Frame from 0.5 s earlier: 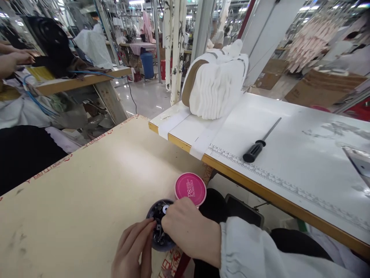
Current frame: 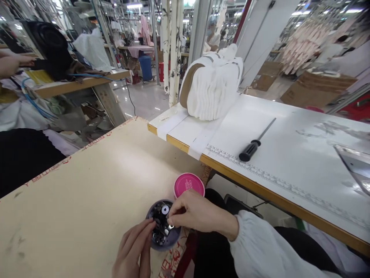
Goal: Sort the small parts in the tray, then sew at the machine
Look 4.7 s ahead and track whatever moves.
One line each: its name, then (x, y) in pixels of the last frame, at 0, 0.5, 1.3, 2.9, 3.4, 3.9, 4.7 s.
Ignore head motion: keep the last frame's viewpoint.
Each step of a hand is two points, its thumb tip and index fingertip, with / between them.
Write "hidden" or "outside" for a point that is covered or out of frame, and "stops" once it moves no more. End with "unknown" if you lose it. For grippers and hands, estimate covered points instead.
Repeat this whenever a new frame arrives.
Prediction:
left hand: (147, 237)/(154, 224) (151, 236)/(155, 224) (168, 226)/(169, 216) (144, 230)/(156, 234) unknown
right hand: (171, 221)/(171, 225) (174, 223)/(171, 226) (192, 237)/(184, 241) (185, 252)/(172, 228) (190, 232)/(175, 235) (181, 241)/(168, 237) (174, 270)/(164, 233)

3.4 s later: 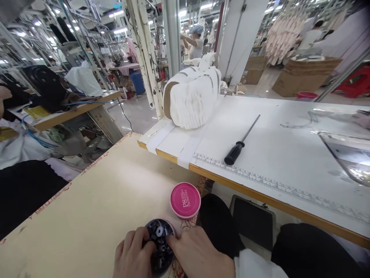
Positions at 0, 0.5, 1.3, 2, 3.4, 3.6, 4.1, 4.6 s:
right hand: (189, 247)/(175, 252) (181, 258)/(168, 255) outside/(166, 250) outside/(167, 246) (152, 240)/(157, 243) (169, 246)/(172, 251) (155, 239)/(160, 245) (164, 240)/(167, 245)

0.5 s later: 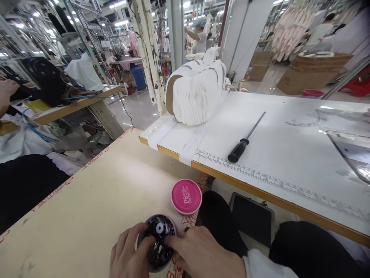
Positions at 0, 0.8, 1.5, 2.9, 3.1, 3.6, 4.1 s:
left hand: (136, 247)/(151, 240) (150, 245)/(150, 241) (151, 240)/(153, 240) (138, 255)/(136, 245) (139, 256)/(139, 243) (141, 246)/(146, 233) (144, 248)/(148, 242)
right hand: (181, 252)/(169, 249) outside/(166, 244) outside/(167, 241) (153, 234)/(158, 237) (169, 241)/(172, 245) (156, 234)/(161, 240) (165, 235)/(167, 240)

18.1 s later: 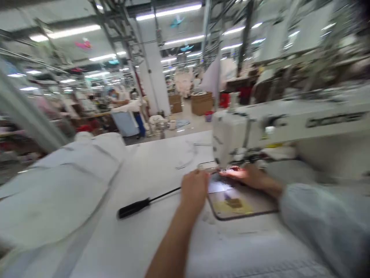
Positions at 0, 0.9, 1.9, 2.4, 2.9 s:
black-handled screwdriver: (162, 196) (162, 192) (168, 184) (163, 184) (166, 187)

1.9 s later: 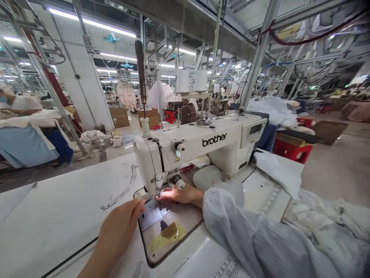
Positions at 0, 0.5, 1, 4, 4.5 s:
black-handled screwdriver: (78, 253) (62, 261) (72, 262) (74, 260) hidden

